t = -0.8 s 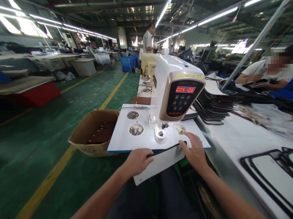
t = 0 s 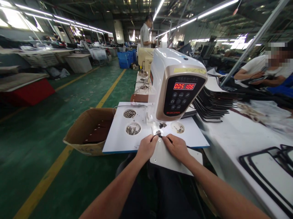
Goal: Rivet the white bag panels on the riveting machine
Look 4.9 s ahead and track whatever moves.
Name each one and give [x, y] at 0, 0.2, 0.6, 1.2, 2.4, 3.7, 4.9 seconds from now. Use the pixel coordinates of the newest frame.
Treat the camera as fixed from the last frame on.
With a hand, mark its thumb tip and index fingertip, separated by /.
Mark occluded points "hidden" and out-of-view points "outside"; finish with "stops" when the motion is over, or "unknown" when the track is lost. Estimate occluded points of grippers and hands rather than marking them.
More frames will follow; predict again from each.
white bag panel with black trim: [173, 158] [173, 151] [172, 152] [166, 168] [153, 165] outside outside
white bag panel with black trim: [189, 109] [189, 109] [189, 109] [189, 109] [189, 109] [189, 109] [188, 100]
left hand: [157, 136]/[156, 144] [155, 130]/[154, 138] [156, 128]/[153, 136] [160, 142]/[160, 144] [156, 130]/[155, 137] unknown
right hand: [164, 138]/[166, 143] [163, 131]/[166, 136] [163, 129]/[167, 135] [166, 145]/[166, 135] [164, 128]/[167, 136] outside [194, 113]/[192, 112]

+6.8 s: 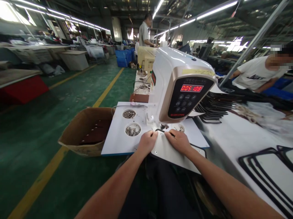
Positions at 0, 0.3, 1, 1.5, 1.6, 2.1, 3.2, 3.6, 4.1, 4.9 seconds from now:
white bag panel with black trim: [174, 152] [173, 151] [157, 170] [152, 164] [153, 160] [153, 163] [171, 164] [174, 149] [174, 152] [169, 187]
left hand: [157, 132]/[154, 140] [156, 131]/[153, 138] [160, 148]/[159, 153] [158, 134]/[156, 141] [157, 132]/[156, 139] [156, 130]/[156, 138] [161, 144]/[160, 146] [156, 131]/[156, 138] [156, 130]/[155, 138] [156, 149]/[156, 157]
right hand: [166, 133]/[169, 138] [165, 131]/[169, 138] [168, 149]/[167, 145] [165, 130]/[167, 138] [165, 128]/[167, 136] [164, 129]/[165, 136] [166, 146]/[166, 149] [165, 130]/[169, 136] [165, 130]/[169, 137] [178, 156]/[175, 159]

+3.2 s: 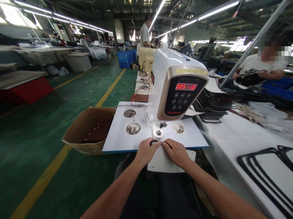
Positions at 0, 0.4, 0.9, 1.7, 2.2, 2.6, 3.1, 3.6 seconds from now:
white bag panel with black trim: [168, 161] [172, 146] [172, 149] [165, 185] [176, 217] [153, 190] [152, 161] [152, 159]
left hand: [159, 142]/[159, 144] [155, 129]/[155, 136] [155, 128]/[154, 136] [154, 145]/[155, 153] [159, 160]/[159, 160] [159, 150]/[157, 154] [156, 135]/[154, 143] [155, 130]/[153, 138]
right hand: [164, 143]/[164, 146] [164, 129]/[168, 135] [164, 128]/[168, 136] [176, 153]/[173, 156] [186, 163]/[180, 165] [176, 151]/[175, 144] [166, 131]/[169, 138] [164, 127]/[167, 135]

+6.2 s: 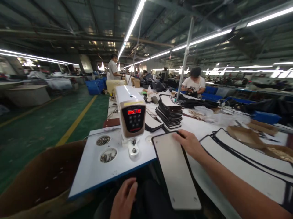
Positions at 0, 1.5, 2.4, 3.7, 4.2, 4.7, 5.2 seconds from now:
white bag panel with black trim: [175, 170] [144, 165] [127, 187] [140, 176] [143, 175] [146, 164] [143, 175]
left hand: [136, 183]/[137, 178] [130, 151]/[128, 159] [133, 159]/[133, 167] [135, 174]/[135, 174] [131, 160]/[132, 167] [129, 150]/[128, 158] [126, 159]/[127, 164]
right hand: [173, 137]/[172, 139] [137, 148]/[144, 154] [139, 154]/[144, 161] [142, 166]/[140, 160] [140, 159]/[142, 162] [137, 147]/[141, 153] [141, 149]/[143, 158]

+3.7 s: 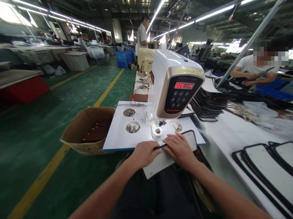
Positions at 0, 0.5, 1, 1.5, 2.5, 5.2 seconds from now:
white bag panel with black trim: [167, 157] [169, 158] [172, 149] [167, 156] [152, 155] [274, 162]
white bag panel with black trim: [186, 111] [186, 111] [186, 111] [186, 111] [186, 111] [214, 107]
left hand: [159, 152]/[159, 151] [157, 137]/[155, 143] [154, 127]/[151, 134] [151, 134]/[151, 139] [154, 128]/[153, 135] unknown
right hand: [168, 147]/[166, 141] [165, 138]/[165, 142] [162, 126]/[165, 133] [167, 130]/[167, 139] [163, 125]/[164, 132] [245, 101]/[249, 100]

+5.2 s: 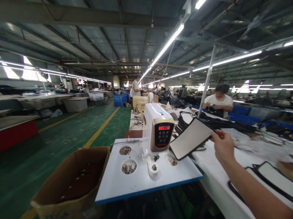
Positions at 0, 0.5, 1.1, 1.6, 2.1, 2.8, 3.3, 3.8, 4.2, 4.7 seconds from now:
white bag panel with black trim: [191, 139] outside [171, 190] [170, 183] [166, 199] [153, 201] [153, 204] [158, 192] [171, 195] [170, 188]
right hand: [211, 132]/[214, 130] [176, 194]/[174, 190] [162, 168]/[166, 175] [159, 162]/[165, 170] [166, 167]/[167, 177] [160, 162]/[164, 170] [160, 161]/[164, 169] [174, 164]/[177, 173] [166, 184]/[164, 182] [162, 172]/[163, 175]

